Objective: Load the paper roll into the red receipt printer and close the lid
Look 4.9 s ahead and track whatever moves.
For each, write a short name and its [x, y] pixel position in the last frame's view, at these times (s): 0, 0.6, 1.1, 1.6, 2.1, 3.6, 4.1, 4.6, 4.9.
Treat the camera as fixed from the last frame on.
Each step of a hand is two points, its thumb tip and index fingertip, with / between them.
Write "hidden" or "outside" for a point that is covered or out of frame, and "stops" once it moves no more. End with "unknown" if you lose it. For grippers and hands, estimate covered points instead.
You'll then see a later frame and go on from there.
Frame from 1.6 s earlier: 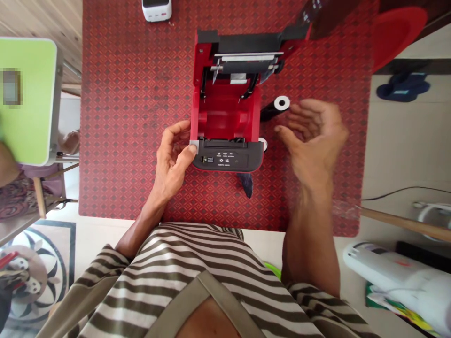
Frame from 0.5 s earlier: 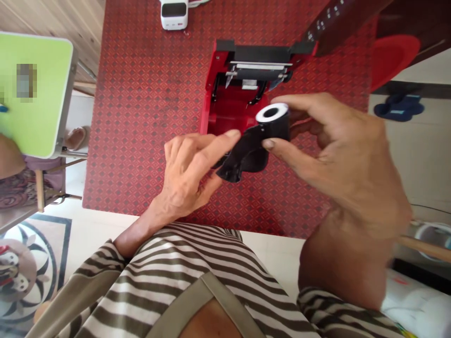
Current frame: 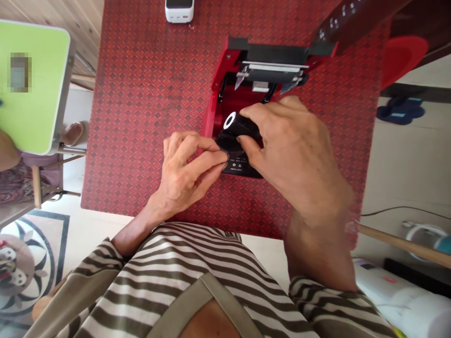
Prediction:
red and black receipt printer: [243, 101] [243, 101] [243, 101] [243, 101] [243, 101] [243, 101] [243, 101] [243, 101] [251, 119]
black paper roll with white end: [241, 126] [232, 125] [231, 125] [232, 121] [240, 124] hidden [240, 126] [239, 124] [238, 134]
left hand: [218, 156]/[226, 160] [218, 143]/[225, 145] [221, 141]/[227, 140] [235, 142]/[249, 143] [237, 147]/[245, 146] unknown
right hand: [246, 135]/[231, 130] [228, 125]/[226, 127] [237, 126]/[218, 129] [241, 143]/[216, 144] [253, 138]/[240, 149] unknown

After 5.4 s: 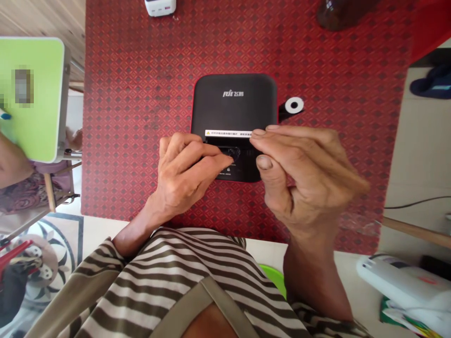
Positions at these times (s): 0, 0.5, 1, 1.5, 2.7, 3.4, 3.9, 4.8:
red and black receipt printer: [234, 122] [233, 122] [234, 124] [232, 127] [233, 125] [229, 103] stops
black paper roll with white end: hidden hidden hidden hidden hidden [221, 127] [221, 118] hidden
left hand: [221, 157]/[230, 162] [236, 173]/[226, 143] [226, 180]/[204, 148] [187, 155]/[178, 134] [197, 148]/[190, 128] [194, 153]/[186, 125] [191, 152]/[187, 127] [192, 149]/[190, 129]
right hand: [256, 155]/[236, 140] [250, 159]/[232, 145] [250, 164]/[236, 147] [256, 181]/[280, 149] [245, 183]/[256, 151] [246, 128]/[234, 124] [215, 124]/[215, 125] unknown

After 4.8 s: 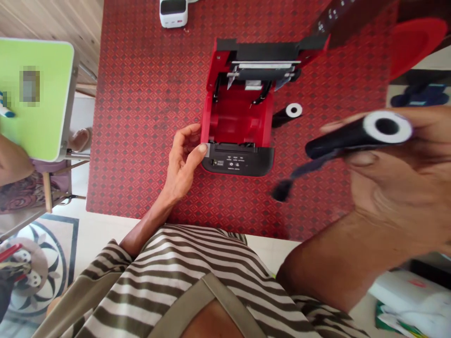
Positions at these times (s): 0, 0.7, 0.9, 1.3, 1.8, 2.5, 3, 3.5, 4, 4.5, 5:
black paper roll with white end: [288, 114] [288, 114] [288, 114] [290, 113] hidden [233, 123] [225, 122] [223, 124] [223, 121] [229, 132] [241, 122]
left hand: [203, 146]/[199, 129] [200, 147]/[201, 128] [200, 146]/[202, 128] [201, 145]/[202, 129] [201, 146]/[200, 128] [231, 183]/[230, 145] [212, 157]/[227, 141] [212, 141]/[221, 142] [216, 136]/[223, 138] [214, 133]/[224, 135] [226, 147]/[234, 148]

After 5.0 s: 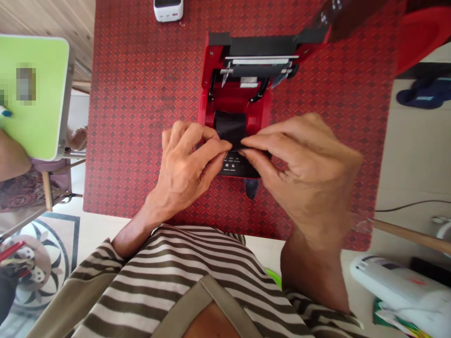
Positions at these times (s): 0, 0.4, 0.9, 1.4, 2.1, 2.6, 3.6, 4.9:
red and black receipt printer: [237, 101] [237, 101] [237, 109] [238, 121] [239, 124] [236, 123] [237, 126] [234, 104]
left hand: [222, 147]/[230, 148] [216, 152]/[225, 153] [216, 156]/[226, 159] [217, 157]/[226, 160] [203, 132]/[199, 104] [212, 132]/[204, 104] [202, 155]/[199, 124] [201, 153]/[196, 125]
right hand: [243, 146]/[229, 146] [246, 159]/[236, 150] [293, 74]/[286, 8] [273, 143]/[244, 124] [260, 162]/[252, 131] [258, 163]/[245, 135] [252, 179]/[268, 152] [238, 131]/[228, 130]

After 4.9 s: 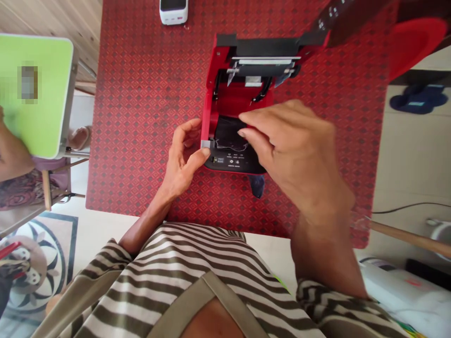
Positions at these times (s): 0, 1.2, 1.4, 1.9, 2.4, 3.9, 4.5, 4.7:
black paper roll with white end: [274, 145] [274, 145] [274, 145] [274, 145] [274, 145] [233, 119] [228, 122] [226, 120]
black paper roll with white end: [231, 128] [235, 122] [287, 104] stops
left hand: [206, 150]/[200, 123] [208, 150]/[203, 126] [207, 149]/[201, 124] [206, 150]/[202, 123] [205, 151]/[203, 124] [210, 144]/[220, 143] [217, 135]/[223, 138] [217, 136]/[223, 137]
right hand: [242, 129]/[232, 128] [240, 133]/[236, 124] [273, 123]/[285, 102] [274, 114]/[283, 105] [280, 136]/[299, 111] [238, 125]/[225, 126] [221, 127]/[224, 131] [227, 126]/[221, 129]

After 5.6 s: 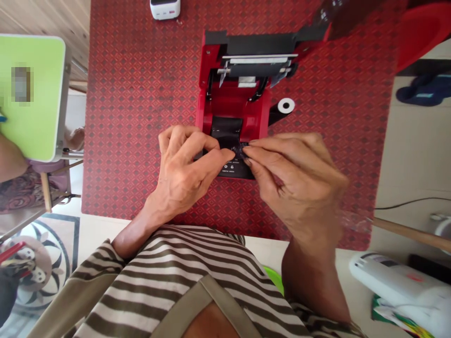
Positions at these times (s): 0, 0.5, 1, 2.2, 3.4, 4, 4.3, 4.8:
red and black receipt printer: [235, 103] [235, 106] [238, 122] [236, 124] [234, 126] [235, 125] [236, 126] [236, 110]
left hand: [220, 153]/[233, 154] [219, 156]/[232, 160] [213, 160]/[244, 158] [224, 154]/[228, 119] [198, 152]/[197, 123] [196, 148]/[198, 122] stops
right hand: [249, 161]/[227, 153] [291, 62]/outside [279, 139]/[248, 125] [248, 164]/[240, 143] [262, 180]/[261, 154] [264, 180]/[262, 155] [267, 179]/[260, 155] [263, 176]/[260, 156]

